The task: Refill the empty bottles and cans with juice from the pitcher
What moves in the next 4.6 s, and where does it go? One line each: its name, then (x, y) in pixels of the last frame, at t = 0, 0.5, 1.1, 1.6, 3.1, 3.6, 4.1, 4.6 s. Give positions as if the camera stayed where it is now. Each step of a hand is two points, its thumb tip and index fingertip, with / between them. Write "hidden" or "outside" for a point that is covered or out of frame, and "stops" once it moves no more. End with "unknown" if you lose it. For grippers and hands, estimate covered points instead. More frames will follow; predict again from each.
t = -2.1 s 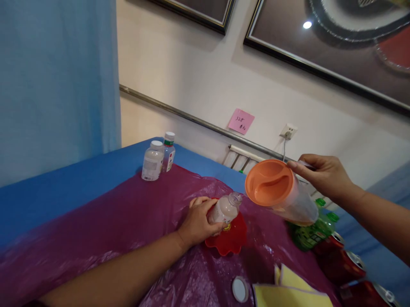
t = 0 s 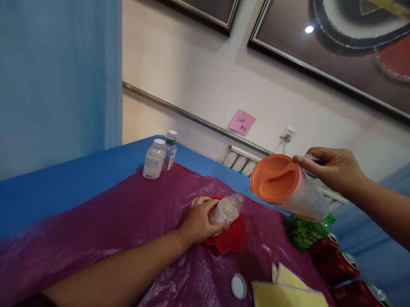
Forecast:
right hand: (293, 159)/(316, 171) (294, 159)/(317, 172) (295, 159)/(319, 171) (291, 160)/(312, 171) (288, 160)/(310, 172) (287, 161)/(308, 172) stops

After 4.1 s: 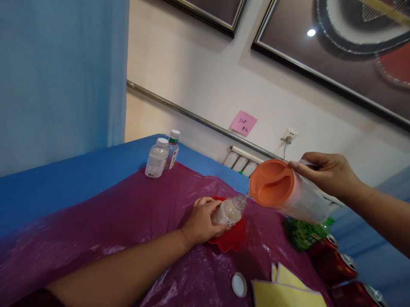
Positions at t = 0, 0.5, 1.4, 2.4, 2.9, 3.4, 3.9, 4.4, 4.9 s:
clear pitcher with orange lid: (290, 192) (290, 192) (284, 196) (278, 201) (269, 202) (273, 202) stops
white bottle cap: (239, 284) (239, 284) (239, 284) (239, 284) (239, 284) (239, 284) (241, 284) (252, 217) (233, 194)
left hand: (229, 230)/(225, 204) (228, 230)/(225, 204) (228, 230)/(224, 204) (226, 231)/(224, 204) (225, 225)/(225, 200) (227, 222)/(225, 202) stops
right hand: (288, 164)/(308, 176) (288, 165)/(308, 176) (282, 170)/(302, 182) (285, 174)/(303, 188) (296, 189)/(296, 203) unknown

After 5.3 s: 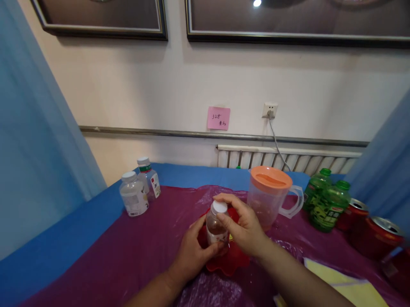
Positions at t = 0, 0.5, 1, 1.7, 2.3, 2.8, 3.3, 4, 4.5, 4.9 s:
right hand: (220, 215)/(215, 201) (214, 216)/(217, 200) (213, 213)/(215, 200) (214, 212)/(216, 198) (214, 213)/(214, 199) (222, 210)/(221, 194) (213, 214)/(218, 200) (221, 210)/(220, 198) (221, 211)/(224, 193) (235, 205)/(228, 194)

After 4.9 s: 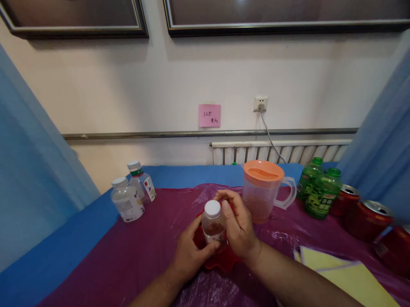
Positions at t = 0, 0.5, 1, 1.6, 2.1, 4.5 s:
clear bottle with peach label: (213, 227) (213, 225) (212, 225) (211, 225) (225, 222) hidden
white bottle cap: (212, 208) (212, 206) (212, 207) (211, 207) (232, 197) hidden
clear bottle with white label: (127, 201) (127, 201) (127, 201) (127, 201) (127, 201) (107, 215)
right hand: (227, 203)/(219, 193) (229, 204)/(224, 191) (215, 214)/(217, 198) (203, 226)/(210, 194) (220, 228)/(225, 201) (114, 200)/(112, 192)

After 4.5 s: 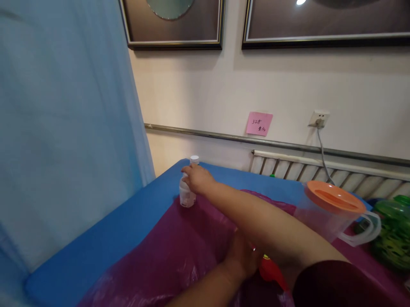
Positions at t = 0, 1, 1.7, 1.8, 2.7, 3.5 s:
clear bottle with white label: (187, 191) (305, 221) (288, 221) stops
white bottle cap: hidden (317, 225) (309, 224) (308, 223) (303, 224) (305, 225)
right hand: (184, 180)/(181, 173) (308, 227)/(308, 215) (306, 229)/(300, 216) (306, 229)/(301, 216) (303, 229)/(298, 213) (303, 234)/(303, 212)

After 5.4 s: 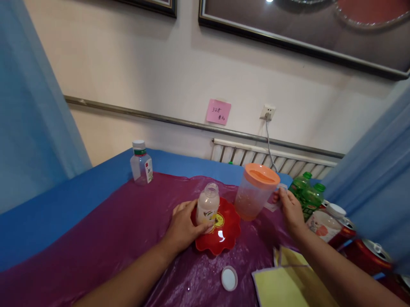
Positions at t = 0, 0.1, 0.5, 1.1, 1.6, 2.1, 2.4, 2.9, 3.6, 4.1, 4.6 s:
clear pitcher with orange lid: (256, 192) (256, 192) (265, 186) (266, 179) (261, 177) (263, 178) (263, 178) (262, 177) (265, 177) stops
clear bottle with white label: (208, 207) (209, 207) (210, 209) (211, 210) (211, 211) (212, 212) stops
left hand: (210, 223)/(203, 201) (210, 224)/(203, 202) (211, 225)/(203, 202) (212, 230)/(206, 203) (212, 232)/(206, 204) (213, 234)/(207, 206) stops
right hand: (281, 188)/(276, 195) (281, 185)/(278, 197) (287, 160)/(294, 175) (269, 145)/(286, 161) (254, 147)/(280, 157) (249, 152)/(276, 158) stops

